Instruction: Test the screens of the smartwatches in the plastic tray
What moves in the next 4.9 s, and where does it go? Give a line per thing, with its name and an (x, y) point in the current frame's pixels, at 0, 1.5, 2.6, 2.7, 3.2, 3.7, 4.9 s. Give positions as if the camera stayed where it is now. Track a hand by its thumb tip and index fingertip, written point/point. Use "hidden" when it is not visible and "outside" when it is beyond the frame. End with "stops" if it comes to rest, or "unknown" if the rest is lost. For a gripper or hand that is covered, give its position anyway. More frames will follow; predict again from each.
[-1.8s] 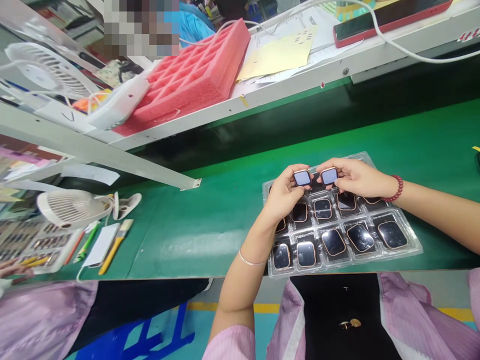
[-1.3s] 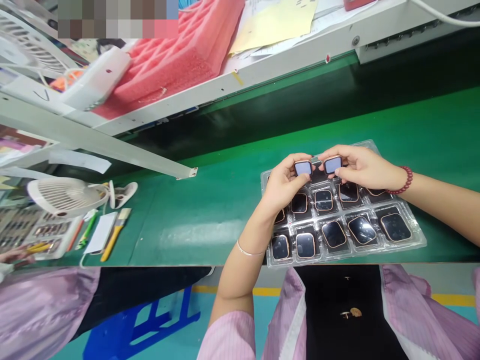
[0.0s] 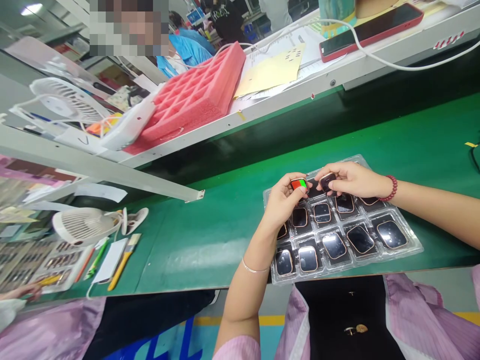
left hand: (310, 187)/(306, 179) (306, 180)/(307, 181) (309, 187)/(309, 174) (307, 185)/(309, 174) (303, 182)/(309, 174) (304, 195)/(307, 167) (312, 193)/(304, 166)
right hand: (328, 187)/(315, 182) (323, 190)/(319, 187) (325, 191)/(322, 187) (325, 190)/(322, 186) (326, 187)/(321, 183) (331, 190)/(314, 178) (328, 194)/(310, 169)

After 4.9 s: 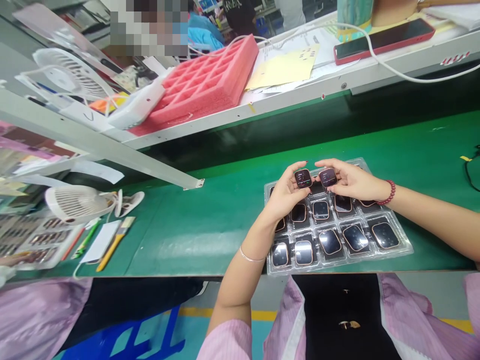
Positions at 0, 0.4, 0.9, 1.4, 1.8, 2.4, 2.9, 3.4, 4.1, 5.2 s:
rose-gold smartwatch: (303, 178) (292, 170) (307, 182) (308, 183) (309, 183) (308, 182) (305, 184) (306, 183) (316, 293) (305, 178)
rose-gold smartwatch: (328, 177) (336, 161) (333, 177) (332, 180) (331, 180) (332, 180) (332, 182) (332, 181) (330, 175) (332, 176)
left hand: (313, 191)/(307, 164) (281, 158)/(307, 173) (313, 189)/(314, 169) (314, 190)/(315, 172) (317, 192)/(316, 172) (314, 191)/(316, 174) (314, 188)/(315, 178) (310, 192)/(313, 173) (252, 356)/(344, 290) (312, 187)/(310, 169)
right hand: (328, 193)/(313, 168) (336, 148)/(323, 171) (328, 191)/(319, 175) (328, 192)/(321, 182) (329, 192)/(320, 181) (329, 191)/(318, 180) (328, 189)/(318, 182) (330, 194)/(319, 182) (328, 171)/(317, 166) (331, 185)/(317, 169)

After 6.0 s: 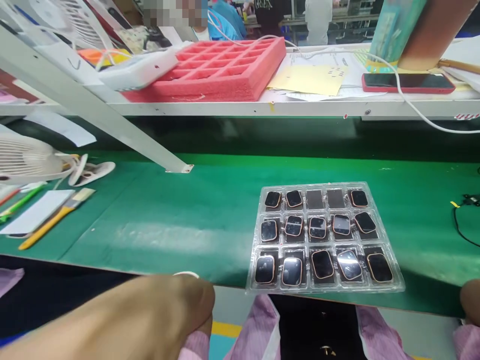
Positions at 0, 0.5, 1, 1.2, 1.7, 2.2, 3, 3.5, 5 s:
rose-gold smartwatch: (310, 196) (309, 198) (304, 196) (304, 195) (314, 200) (315, 202) (307, 192) (308, 193) (318, 203)
rose-gold smartwatch: (338, 198) (337, 198) (334, 199) (332, 198) (329, 200) (327, 202) (332, 196) (339, 188) hidden
rose-gold smartwatch: (294, 198) hidden hidden hidden hidden hidden hidden hidden (314, 191)
rose-gold smartwatch: (359, 198) hidden hidden hidden hidden hidden hidden hidden (340, 185)

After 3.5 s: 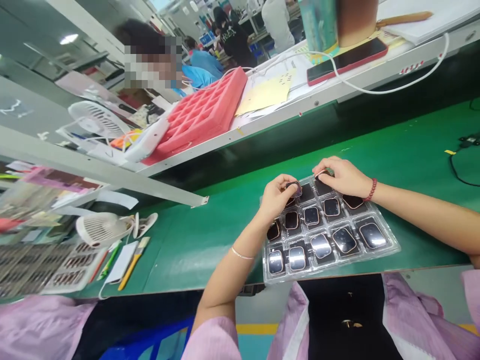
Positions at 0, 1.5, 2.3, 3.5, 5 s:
rose-gold smartwatch: (294, 188) (305, 193) stops
rose-gold smartwatch: hidden (318, 178) (298, 190) (306, 191) (309, 187)
rose-gold smartwatch: hidden (337, 170) (314, 183) (328, 186) (332, 185)
left hand: (301, 185)/(300, 185) (289, 194)/(295, 173) (297, 198)/(297, 180) (300, 197)/(301, 188) (296, 198)/(299, 185)
right hand: (319, 178)/(316, 179) (314, 182)/(307, 171) (316, 192)/(302, 176) (313, 195)/(306, 192) (318, 196)/(305, 190)

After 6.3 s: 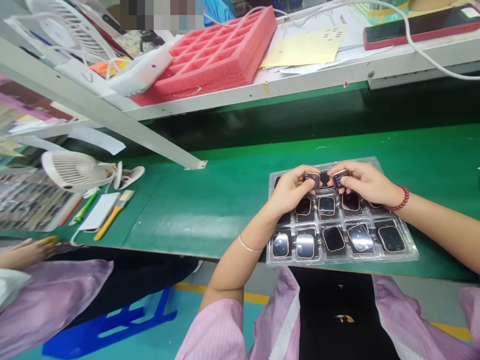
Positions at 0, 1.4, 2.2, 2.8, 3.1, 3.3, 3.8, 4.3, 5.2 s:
left hand: (319, 182)/(320, 174) (320, 182)/(315, 172) (318, 186)/(317, 168) (314, 186)/(316, 168) (309, 188)/(317, 167) (315, 184)/(316, 168) (317, 184)/(316, 171) (320, 183)/(316, 175) (319, 178)/(315, 174)

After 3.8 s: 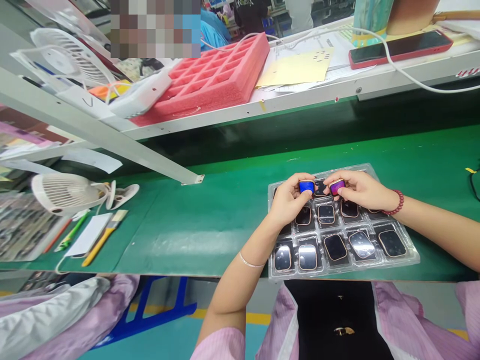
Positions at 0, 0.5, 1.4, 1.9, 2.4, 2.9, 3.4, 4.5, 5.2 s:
left hand: (315, 192)/(314, 179) (319, 191)/(314, 183) (318, 187)/(313, 183) (313, 180)/(311, 183) (316, 187)/(312, 176) (319, 191)/(313, 176) (313, 190)/(313, 172) (313, 189)/(317, 176) (317, 192)/(314, 178)
right hand: (336, 194)/(323, 187) (336, 193)/(323, 187) (335, 195)/(327, 190) (332, 184)/(328, 184) (332, 189)/(329, 183) (334, 197)/(330, 184) (337, 192)/(325, 180) stops

